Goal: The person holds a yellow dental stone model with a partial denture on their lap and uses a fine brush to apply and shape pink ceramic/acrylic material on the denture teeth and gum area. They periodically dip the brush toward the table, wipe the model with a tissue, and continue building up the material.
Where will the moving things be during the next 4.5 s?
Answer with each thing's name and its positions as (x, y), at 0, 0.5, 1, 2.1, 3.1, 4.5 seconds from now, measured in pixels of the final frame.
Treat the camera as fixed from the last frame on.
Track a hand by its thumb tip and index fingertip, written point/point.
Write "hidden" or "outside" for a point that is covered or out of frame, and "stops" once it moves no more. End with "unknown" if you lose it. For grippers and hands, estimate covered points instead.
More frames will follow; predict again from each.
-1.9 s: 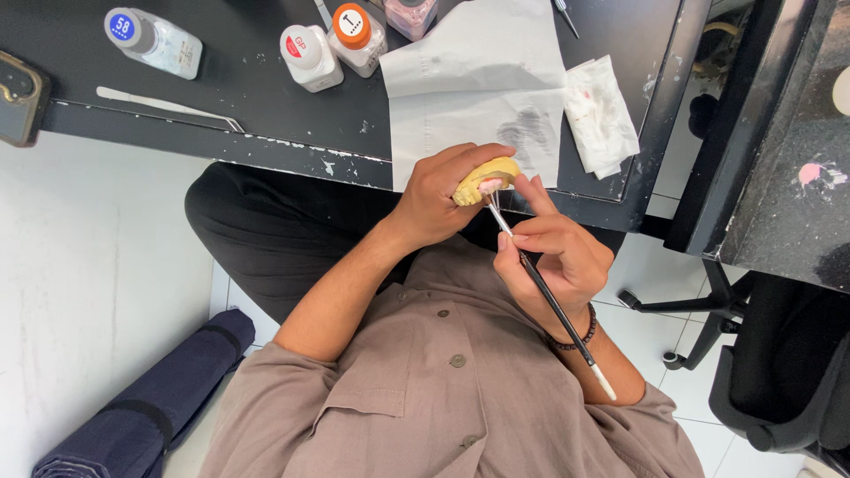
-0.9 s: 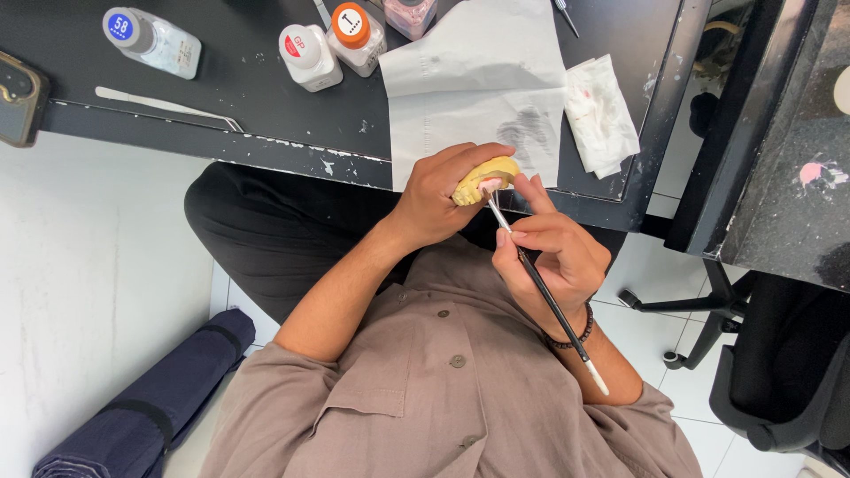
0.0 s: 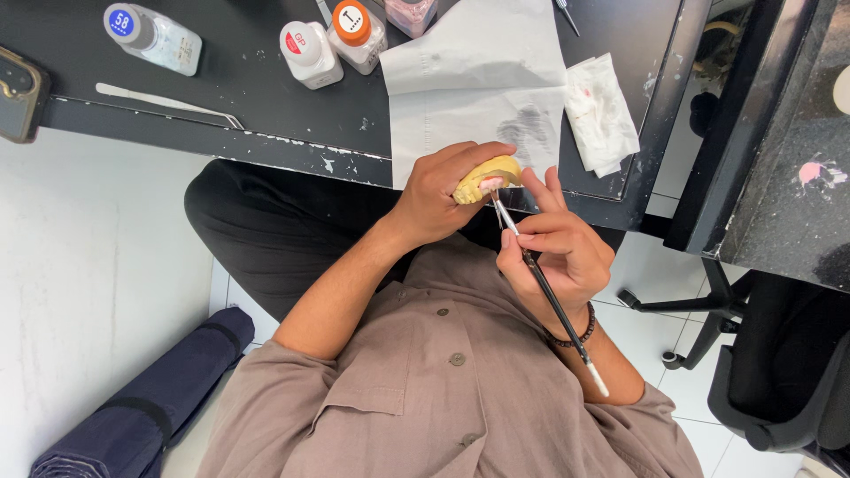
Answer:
yellow dental stone model: (486, 178) (484, 183) (481, 184) (482, 184) (474, 180) (451, 142)
fine black-handled brush: (549, 291) (548, 291) (536, 294) (546, 296) (557, 272) outside
left hand: (503, 191)/(510, 144) (501, 192)/(511, 149) (493, 191)/(509, 150) (495, 192)/(512, 149) (503, 195)/(506, 153) (475, 152)/(475, 116)
right hand: (508, 229)/(526, 237) (504, 228)/(524, 236) (494, 231)/(514, 240) (500, 232)/(518, 240) (512, 223)/(526, 219) outside

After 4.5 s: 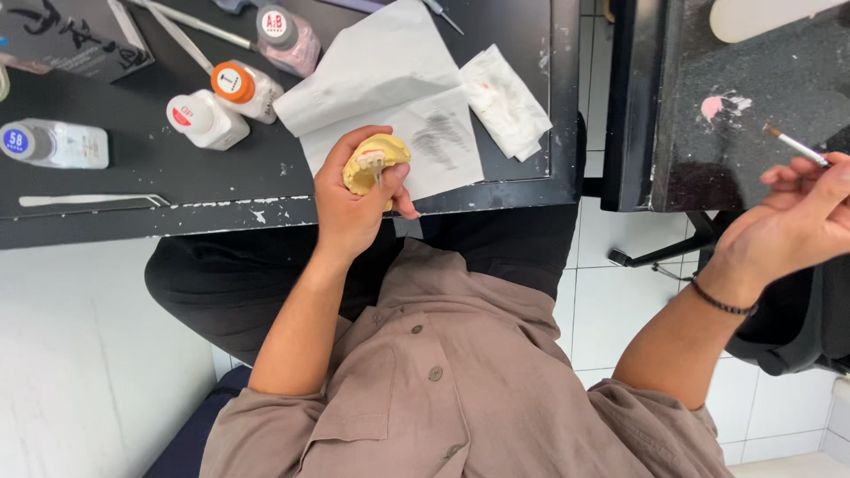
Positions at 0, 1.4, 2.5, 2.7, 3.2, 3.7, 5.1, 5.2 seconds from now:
yellow dental stone model: (376, 163) (376, 164) (400, 169) (401, 169) (400, 170) (402, 170) (391, 177) (391, 174)
fine black-handled brush: (817, 158) (814, 122) (505, 225) (498, 233) (490, 239) (505, 233) hidden hidden
left hand: (401, 167)/(392, 133) (403, 168)/(395, 136) (416, 178)/(411, 138) (414, 178)/(412, 140) (415, 178)/(413, 139) (417, 178)/(413, 140) (399, 186)/(405, 146) (409, 183)/(406, 145)
right hand: outside/(837, 139) (802, 112)/(786, 112) (447, 196)/(456, 191) (443, 201)/(450, 195) (439, 204)/(443, 202) (448, 204)/(458, 200) (812, 162)/(829, 160) (833, 153)/outside

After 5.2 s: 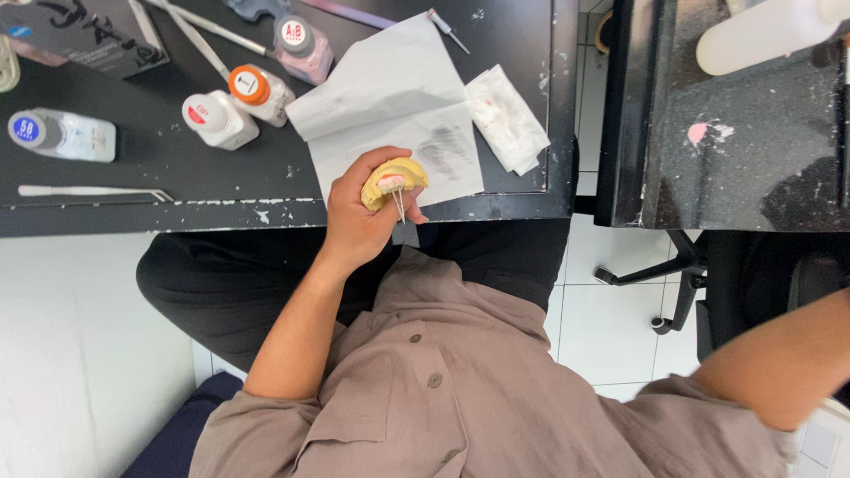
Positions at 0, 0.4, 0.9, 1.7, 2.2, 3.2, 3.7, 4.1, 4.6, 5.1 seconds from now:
yellow dental stone model: (393, 182) (392, 175) (394, 177) (404, 186) (408, 188) stops
fine black-handled brush: hidden (554, 170) (551, 176) (502, 260) (500, 266) (500, 268) (502, 270) (504, 271) (503, 272) (493, 277)
right hand: (806, 181)/(823, 183) (542, 166)/(553, 161) (543, 159)/(552, 165) (451, 217)/(467, 217) (441, 219)/(456, 221) (445, 219)/(461, 221) stops

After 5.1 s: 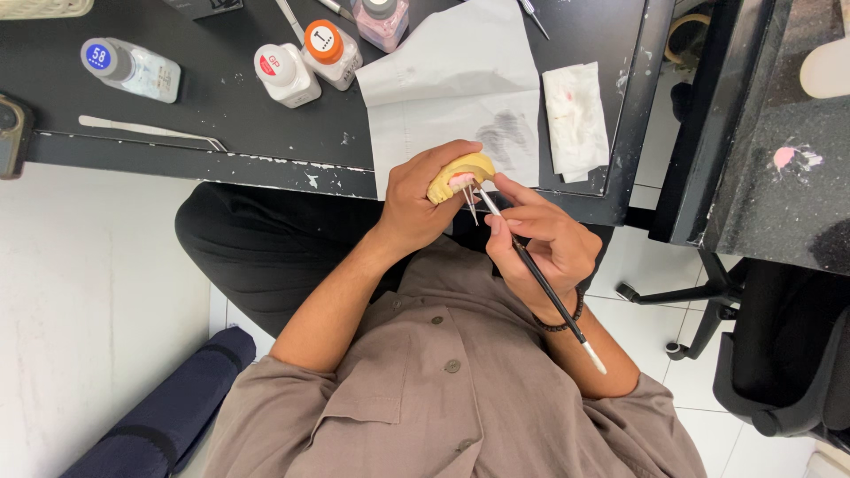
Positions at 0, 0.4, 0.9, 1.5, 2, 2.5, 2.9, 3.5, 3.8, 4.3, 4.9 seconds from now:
yellow dental stone model: (461, 175) (459, 176) (459, 176) (460, 176) (462, 176) (462, 177) (462, 177) (464, 179) (469, 191) (470, 192) (465, 182)
fine black-handled brush: (538, 276) (534, 277) (531, 276) (527, 276) (544, 268) (539, 277) (538, 279) (535, 278) (577, 279) (565, 285) (544, 273)
left hand: (471, 184)/(475, 143) (472, 183)/(473, 142) (473, 184)/(474, 142) (472, 183)/(473, 144) (473, 186)/(477, 144) (472, 184)/(478, 142) (474, 183)/(478, 144) (480, 183)/(480, 144) (488, 190)/(489, 154) (487, 192)/(491, 156) (472, 194)/(484, 152)
right hand: (491, 214)/(513, 220) (489, 213)/(510, 223) (487, 213)/(508, 222) (486, 209)/(507, 221) (498, 213)/(514, 212) (490, 219)/(506, 214) (490, 218)/(506, 215) (492, 217)/(507, 214) (512, 220)/(531, 225) (506, 225)/(522, 228) (500, 219)/(517, 219)

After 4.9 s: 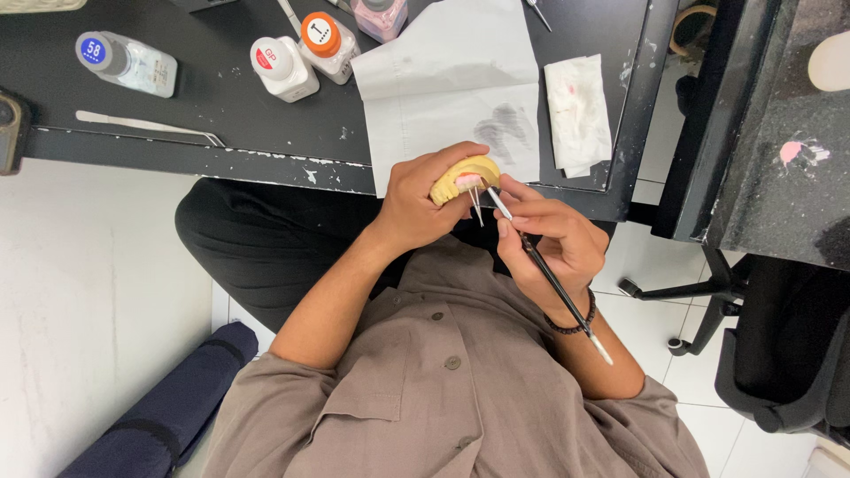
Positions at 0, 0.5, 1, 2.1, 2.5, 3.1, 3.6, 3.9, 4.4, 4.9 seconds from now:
yellow dental stone model: (465, 178) (463, 177) (449, 172) (442, 180) (441, 181) (462, 170) (468, 182) stops
fine black-handled brush: (545, 270) (576, 252) (543, 86) (532, 209) (532, 211) (601, 233) (573, 262) (573, 268) (565, 267) (565, 268)
large white tissue sheet: (452, 90) (452, 90) (444, 88) (431, 131) (431, 130) (449, 112) stops
left hand: (472, 189)/(485, 147) (475, 190)/(486, 152) (473, 187)/(476, 152) (472, 183)/(475, 166) (471, 183)/(474, 166) (479, 184)/(484, 134) (486, 183)/(492, 147) stops
right hand: (500, 215)/(518, 215) (548, 177)/(551, 177) (514, 71)/(540, 81) (493, 183)/(524, 209) (493, 182)/(526, 208) (551, 185)/(544, 174) (510, 211)/(532, 217) stops

